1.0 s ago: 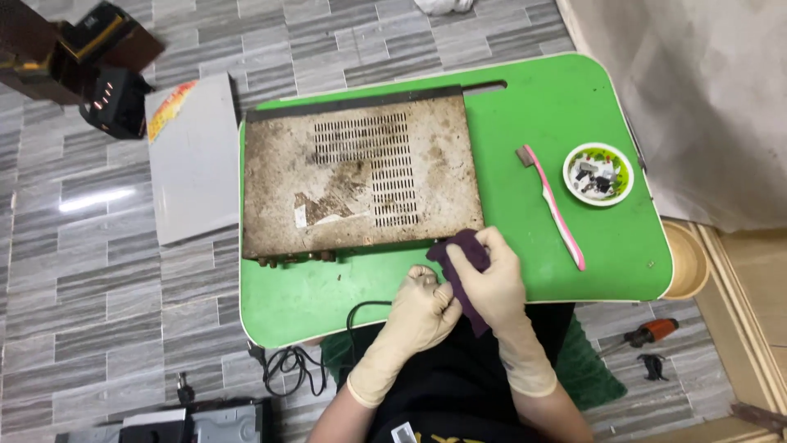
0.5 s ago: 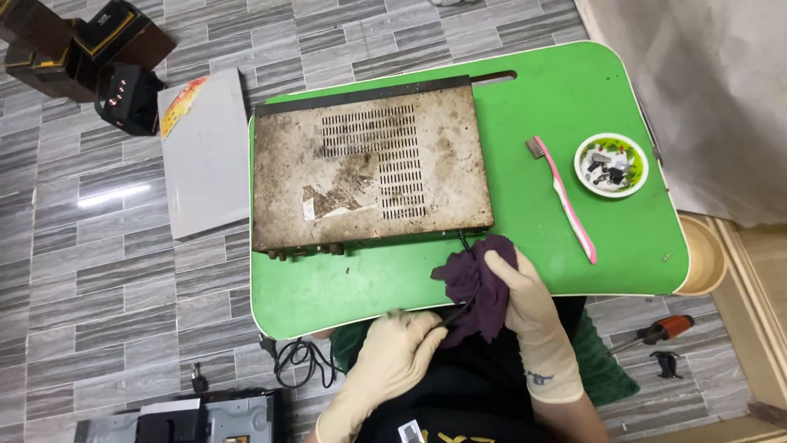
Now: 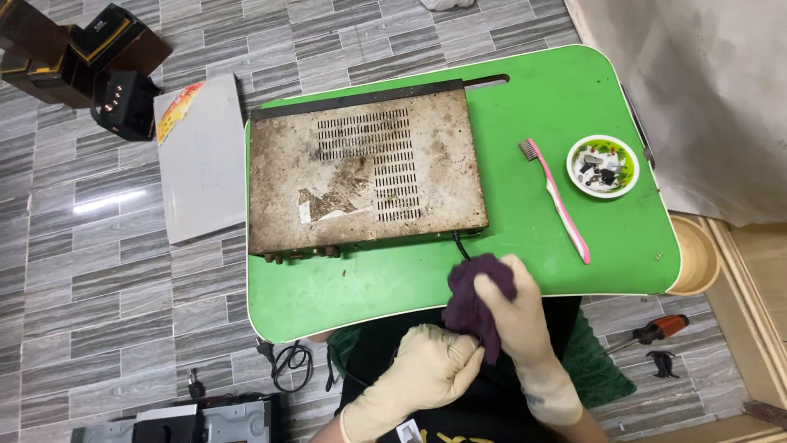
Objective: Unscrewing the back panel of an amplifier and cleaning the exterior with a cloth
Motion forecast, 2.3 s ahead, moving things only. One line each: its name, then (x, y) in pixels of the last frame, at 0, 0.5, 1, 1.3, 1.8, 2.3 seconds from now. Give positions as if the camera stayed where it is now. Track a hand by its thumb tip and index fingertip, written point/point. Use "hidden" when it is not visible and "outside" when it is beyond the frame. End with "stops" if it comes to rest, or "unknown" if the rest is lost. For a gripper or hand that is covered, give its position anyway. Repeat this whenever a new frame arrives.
purple cloth: (473, 299) (464, 306) (432, 276) (377, 316) (483, 249) (318, 343)
black power cord: (464, 251) (462, 253) (389, 322) (447, 265) (399, 295) (452, 278)
left hand: (476, 350)/(457, 364) (464, 352)/(451, 360) (360, 335)/(364, 323) (364, 322)/(360, 324) (322, 357)/(322, 369) (344, 351)/(350, 354)
right hand: (480, 284)/(481, 278) (472, 294)/(471, 281) (453, 328)/(456, 286) (404, 328)/(374, 288) (502, 249)/(494, 214) (351, 342)/(315, 326)

